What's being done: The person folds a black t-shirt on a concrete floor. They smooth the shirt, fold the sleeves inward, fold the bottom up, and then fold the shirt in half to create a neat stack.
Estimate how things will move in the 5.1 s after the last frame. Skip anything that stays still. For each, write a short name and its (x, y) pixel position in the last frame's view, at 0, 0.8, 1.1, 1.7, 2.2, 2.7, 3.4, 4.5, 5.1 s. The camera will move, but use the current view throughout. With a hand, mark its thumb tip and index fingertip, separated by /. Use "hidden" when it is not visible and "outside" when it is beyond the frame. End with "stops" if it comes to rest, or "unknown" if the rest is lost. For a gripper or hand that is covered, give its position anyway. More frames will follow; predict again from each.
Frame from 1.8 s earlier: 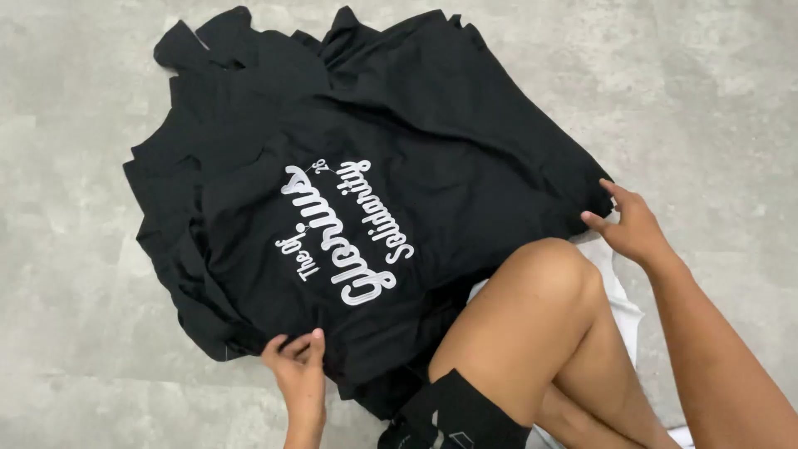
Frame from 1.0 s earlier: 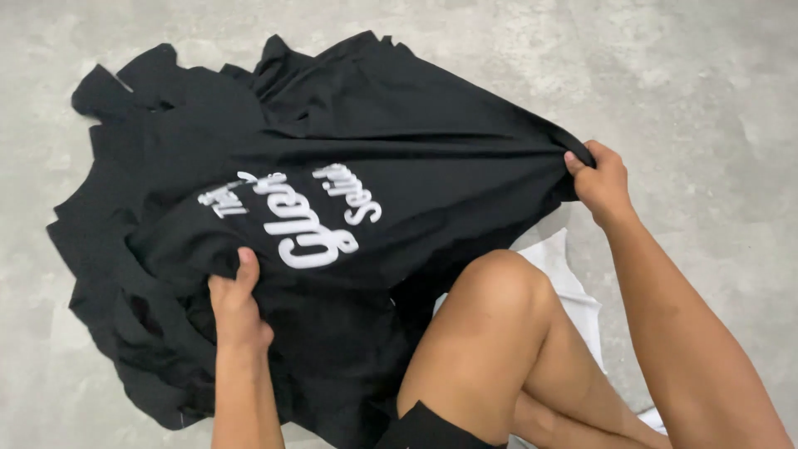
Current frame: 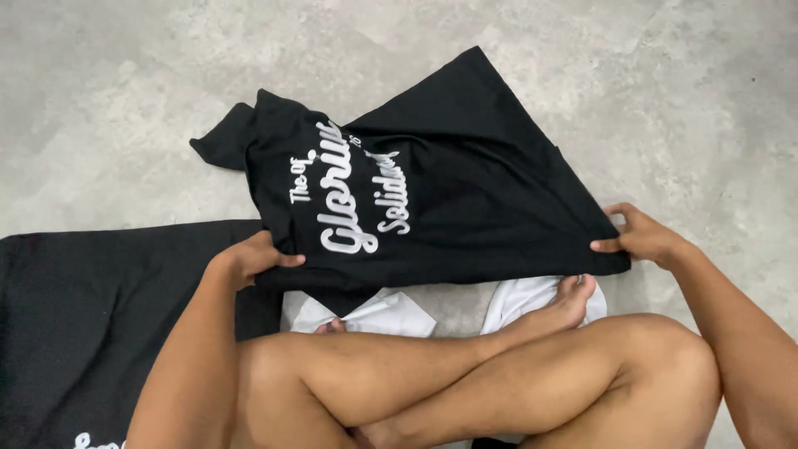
black shirt with white lettering: (424, 193) (422, 222) (420, 189) (418, 182) (419, 175) (419, 163) (414, 170) (413, 168) (413, 160)
left hand: (306, 258)/(297, 245) (309, 125)/(303, 107) (241, 110)/(186, 94) (300, 294)/(271, 255) (346, 316)/(376, 278) (327, 281)/(328, 283) (392, 291)/(374, 262) (266, 281)/(285, 272) (240, 169)/(228, 172)
right hand: (591, 246)/(602, 218) (491, 86)/(512, 65) (554, 73)/(578, 59) (578, 280)/(571, 253) (533, 284)/(516, 259) (545, 236)/(529, 230) (547, 262)/(541, 250) (595, 262)/(575, 242) (597, 206)/(603, 189)

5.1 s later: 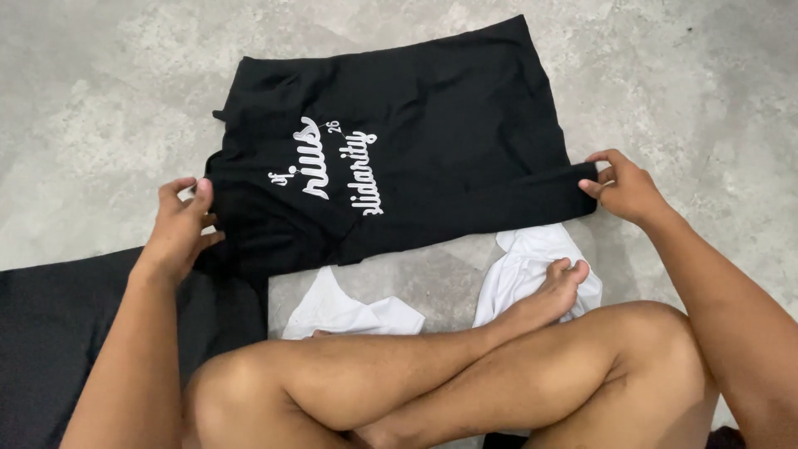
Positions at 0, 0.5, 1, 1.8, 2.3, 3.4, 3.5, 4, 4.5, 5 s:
black shirt with white lettering: (393, 150) (395, 150) (400, 152) (404, 156) (404, 156) (400, 151) (399, 152) (402, 153) (411, 151) (414, 152)
left hand: (205, 177)/(196, 180) (256, 268)/(232, 245) (276, 308)/(262, 271) (578, 222)/(554, 234) (613, 249)/(591, 251) (252, 229)/(250, 239) (269, 235)/(254, 235) (269, 292)/(275, 281) (288, 290)/(276, 302) (276, 287)/(272, 298)
right hand: (583, 182)/(588, 164) (580, 211)/(591, 205) (587, 217)/(606, 225) (590, 268)/(601, 228) (611, 272)/(619, 230) (579, 178)/(582, 172) (581, 178)/(577, 169) (540, 185)/(535, 158) (321, 217)/(323, 176) (338, 175)/(318, 152)

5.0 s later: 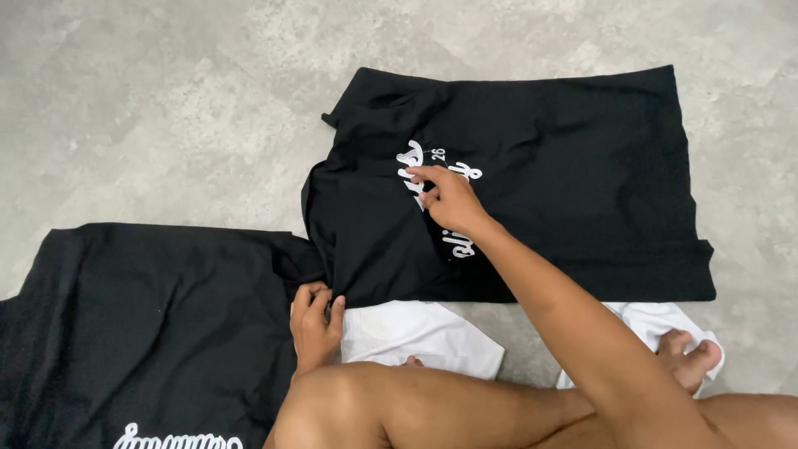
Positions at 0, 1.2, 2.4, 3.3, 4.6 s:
left hand: (340, 296)/(334, 306) (338, 295)/(333, 308) (332, 290)/(318, 289) (354, 232)/(360, 234) (379, 305)/(385, 252)
right hand: (425, 199)/(410, 172) (428, 216)/(425, 202) (414, 205)/(412, 203) (412, 242)/(408, 241) (560, 316)/(540, 261)

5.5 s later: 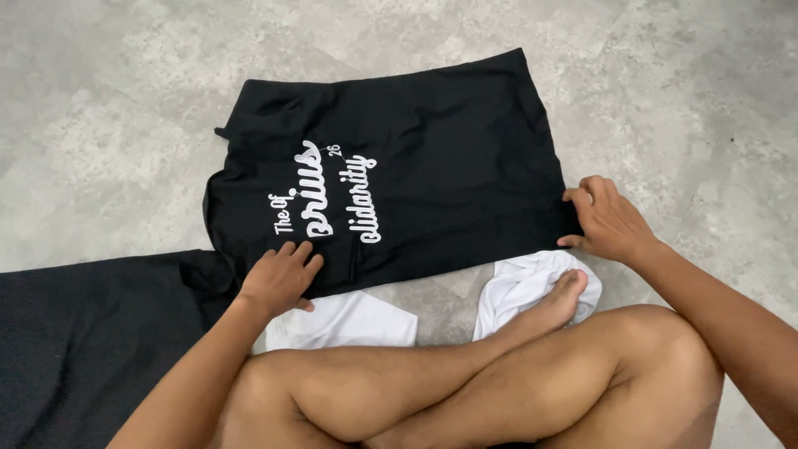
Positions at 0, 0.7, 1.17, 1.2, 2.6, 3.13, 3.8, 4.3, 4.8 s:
black shirt with white lettering: (389, 175) (389, 178) (392, 175) (392, 177) (392, 176) (389, 170) (408, 162) stops
left hand: (307, 308)/(314, 262) (275, 286)/(296, 263) (324, 285)/(310, 227) (327, 283)/(313, 225) (364, 254)/(340, 205) (260, 266)/(236, 251) (302, 262)/(269, 235) (294, 250)/(275, 256) (304, 243)/(265, 208)
right hand: (564, 243)/(570, 197) (581, 234)/(567, 235) (554, 227)/(557, 188) (552, 229)/(557, 188) (556, 238)/(563, 183) (539, 217)/(538, 198) (570, 205)/(571, 197) (571, 200)/(570, 192) (558, 205)/(567, 170)

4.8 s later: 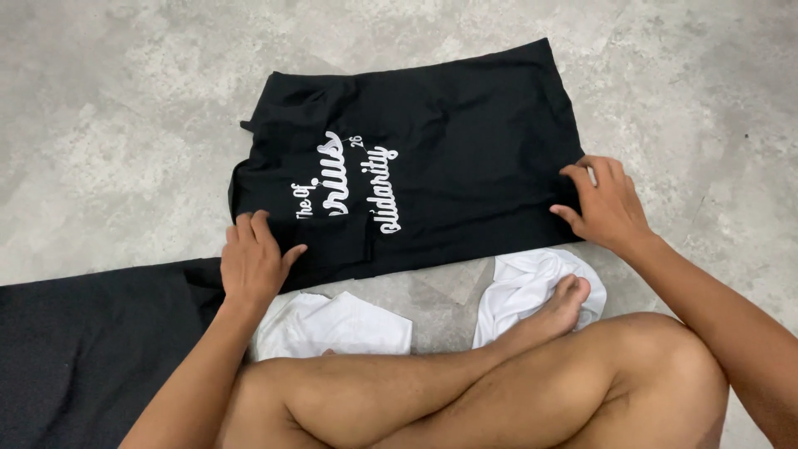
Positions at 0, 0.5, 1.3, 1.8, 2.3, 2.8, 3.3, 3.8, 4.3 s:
black shirt with white lettering: (408, 166) (411, 166) (412, 172) (409, 179) (409, 190) (412, 171) stops
left hand: (300, 249)/(261, 216) (315, 277)/(323, 259) (313, 278)/(318, 260) (324, 291)/(317, 283) (301, 289)/(298, 295) (297, 232)/(267, 192) (279, 213)/(266, 195) (268, 212)/(270, 201) (285, 227)/(257, 209)
right hand: (557, 207)/(566, 171) (568, 243)/(558, 224) (576, 236)/(569, 223) (591, 229)/(581, 227) (603, 227)/(582, 234) (571, 183)/(570, 159) (584, 177)/(590, 153) (588, 180)/(598, 181) (578, 189)/(593, 152)

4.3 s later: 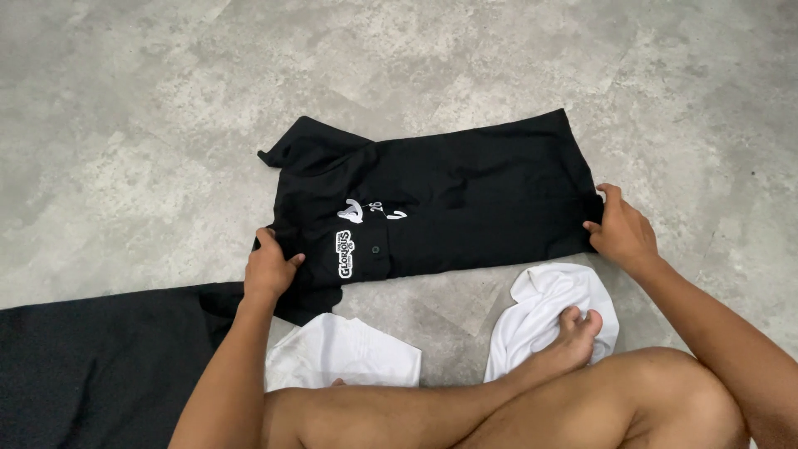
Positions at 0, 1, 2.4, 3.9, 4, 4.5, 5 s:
black shirt with white lettering: (430, 203) (443, 177) (446, 182) (443, 182) (440, 182) (448, 211) (444, 215)
left hand: (300, 256)/(273, 238) (323, 251)/(306, 208) (300, 244)/(287, 246) (356, 239)/(339, 195) (349, 239)/(331, 198) (319, 328)/(324, 292) (360, 342)/(377, 291)
right hand: (588, 224)/(602, 189) (551, 253)/(555, 197) (612, 231)/(632, 198) (587, 216)/(596, 194) (591, 213)/(601, 199) (654, 280)/(622, 268) (589, 305)/(571, 265)

